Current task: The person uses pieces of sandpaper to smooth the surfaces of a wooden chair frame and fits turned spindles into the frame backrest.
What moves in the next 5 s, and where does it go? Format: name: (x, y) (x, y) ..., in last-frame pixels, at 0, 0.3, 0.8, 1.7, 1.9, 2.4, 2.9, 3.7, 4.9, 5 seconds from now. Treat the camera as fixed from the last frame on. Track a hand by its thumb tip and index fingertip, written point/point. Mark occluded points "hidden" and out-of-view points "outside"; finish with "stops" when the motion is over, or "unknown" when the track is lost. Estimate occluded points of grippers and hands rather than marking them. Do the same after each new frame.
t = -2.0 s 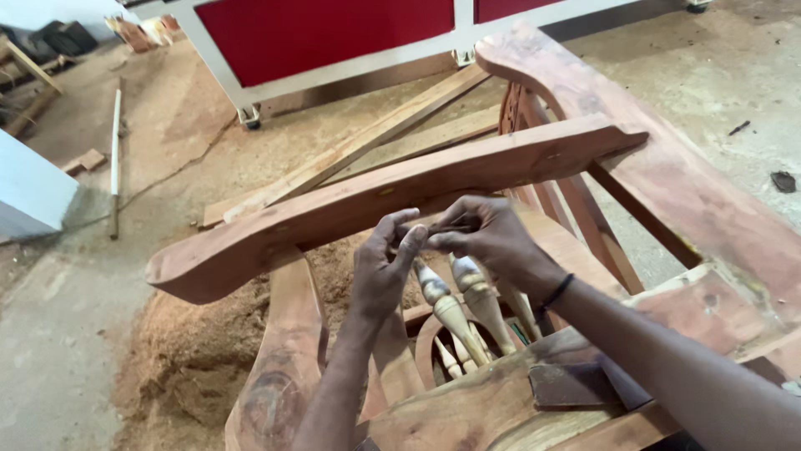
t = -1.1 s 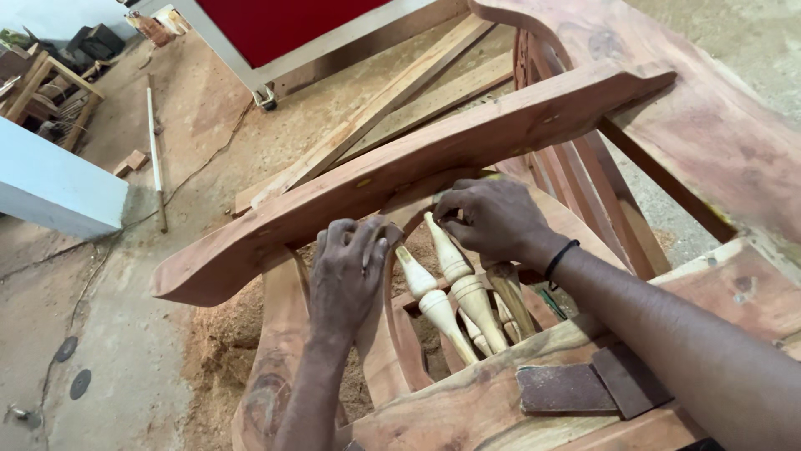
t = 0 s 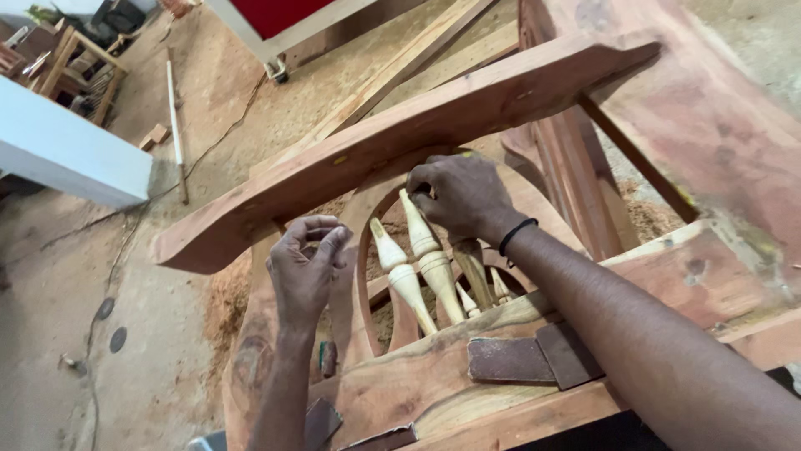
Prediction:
small folded sandpaper piece: (320, 241) (349, 255) hidden hidden hidden hidden hidden (368, 222) (388, 193) (384, 196)
left hand: (340, 233)/(337, 226) (355, 257)/(353, 261) (365, 276)/(359, 282) (366, 247)/(351, 258) (367, 259)/(354, 271) (358, 264)/(352, 270) (345, 240)/(334, 253) (375, 221)/(366, 223) (388, 187)/(383, 198) (384, 190)/(376, 200)
right hand: (416, 197)/(414, 193) (417, 192)/(415, 186) (419, 191)/(419, 187) (419, 193)/(419, 187) (420, 194)/(420, 187) (418, 193)/(416, 187) (418, 189)/(418, 183) (423, 167)/(423, 165) (452, 148)/(466, 151) (452, 144)/(469, 143)

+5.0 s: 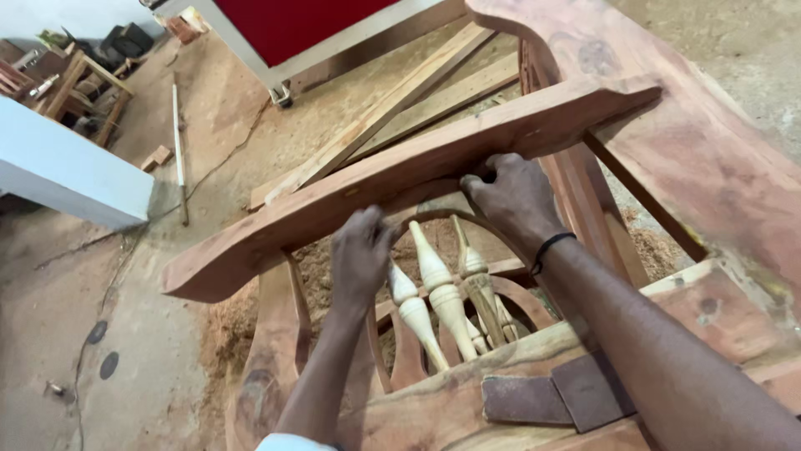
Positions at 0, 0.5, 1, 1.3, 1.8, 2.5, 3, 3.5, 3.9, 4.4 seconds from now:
small folded sandpaper piece: (393, 231) (394, 227) (396, 223) (393, 233) (397, 225) (396, 221) (376, 231) (412, 216) (402, 216) (384, 241)
left hand: (393, 225)/(385, 235) (390, 247)/(380, 257) (396, 220)/(389, 231) (392, 229)/(386, 243) (399, 229)/(386, 240) (401, 222)/(391, 231) (402, 224)/(389, 231) (414, 208)/(404, 215) (403, 207)/(397, 217) (397, 245)/(377, 255)
right hand: (462, 180)/(478, 177) (463, 186)/(484, 178) (462, 189)/(475, 193) (458, 187)/(476, 176) stops

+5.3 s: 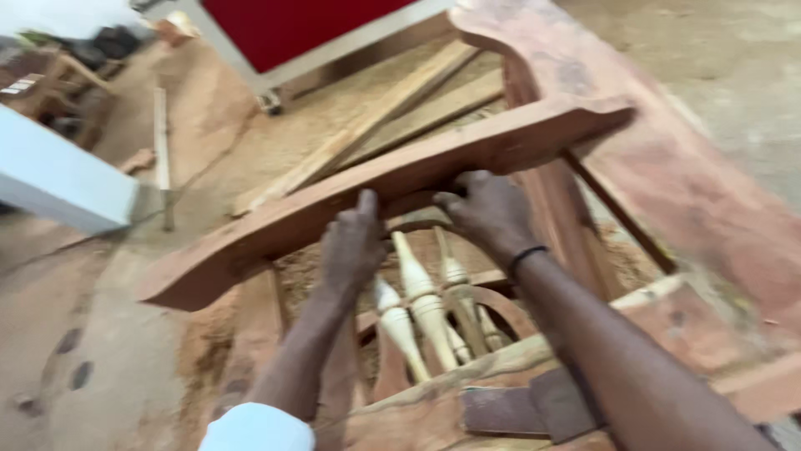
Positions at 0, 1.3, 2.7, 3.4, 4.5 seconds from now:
left hand: (387, 240)/(368, 211) (375, 254)/(363, 234) (367, 250)/(377, 235) (357, 241)/(349, 235) (379, 226)/(369, 220)

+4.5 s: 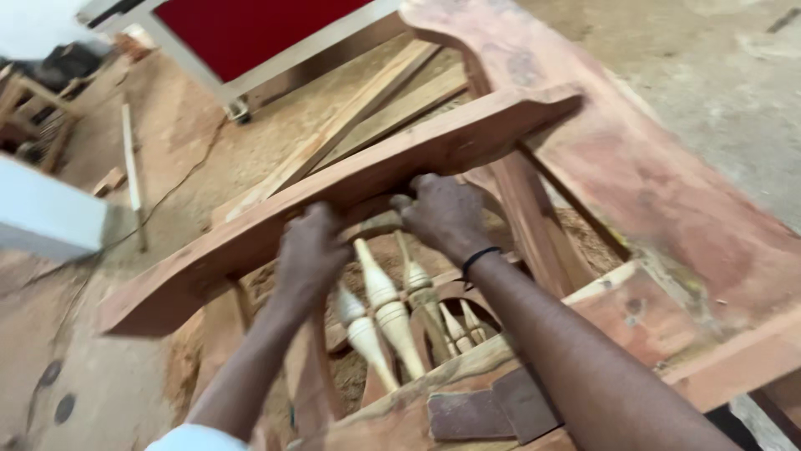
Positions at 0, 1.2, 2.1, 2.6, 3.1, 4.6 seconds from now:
small folded sandpaper piece: hidden hidden (330, 255) (347, 248) (329, 257) hidden
left hand: (348, 235)/(337, 230) (337, 256)/(328, 235) (329, 262)/(321, 261) (347, 252)/(333, 248) (342, 259)/(331, 259) (326, 310)/(304, 315)

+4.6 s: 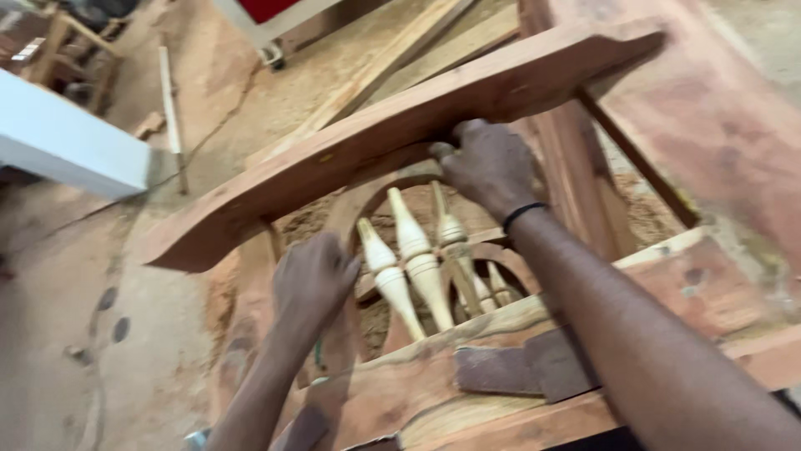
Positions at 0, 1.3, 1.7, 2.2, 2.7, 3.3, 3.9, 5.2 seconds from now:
small folded sandpaper piece: hidden (335, 285) (342, 342) (339, 321) (337, 292) (339, 242) (332, 322) (338, 247)
left hand: (356, 262)/(334, 266) (357, 278)/(295, 226) (367, 332)/(298, 269) (360, 310)/(300, 258) (349, 295)/(295, 255) (349, 271)/(289, 226) (360, 315)/(304, 274) (354, 256)/(288, 210)

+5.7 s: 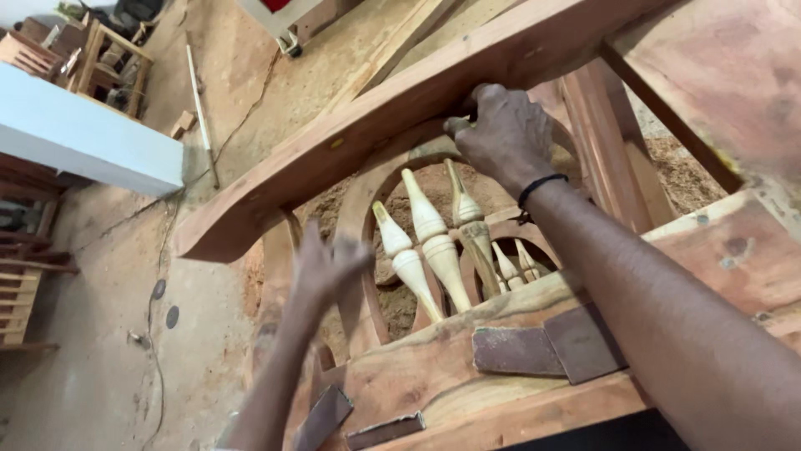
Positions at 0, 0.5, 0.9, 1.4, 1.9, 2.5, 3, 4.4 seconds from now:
small folded sandpaper piece: (347, 247) (348, 251) (345, 223) (347, 216) (359, 239) (387, 200) (414, 141) (396, 253)
left hand: (367, 251)/(308, 218) (370, 258)/(314, 235) (368, 240)/(332, 225) (368, 231)/(333, 214) (377, 234)/(341, 226) (380, 176)/(404, 203) (405, 289)/(351, 215) (309, 221)/(322, 224)
right hand: (445, 126)/(469, 119) (441, 126)/(466, 123) (444, 121)/(474, 120) (446, 121)/(479, 121) (452, 129)/(479, 123) (407, 244)/(383, 209) (424, 124)/(410, 123) (430, 252)/(387, 253)

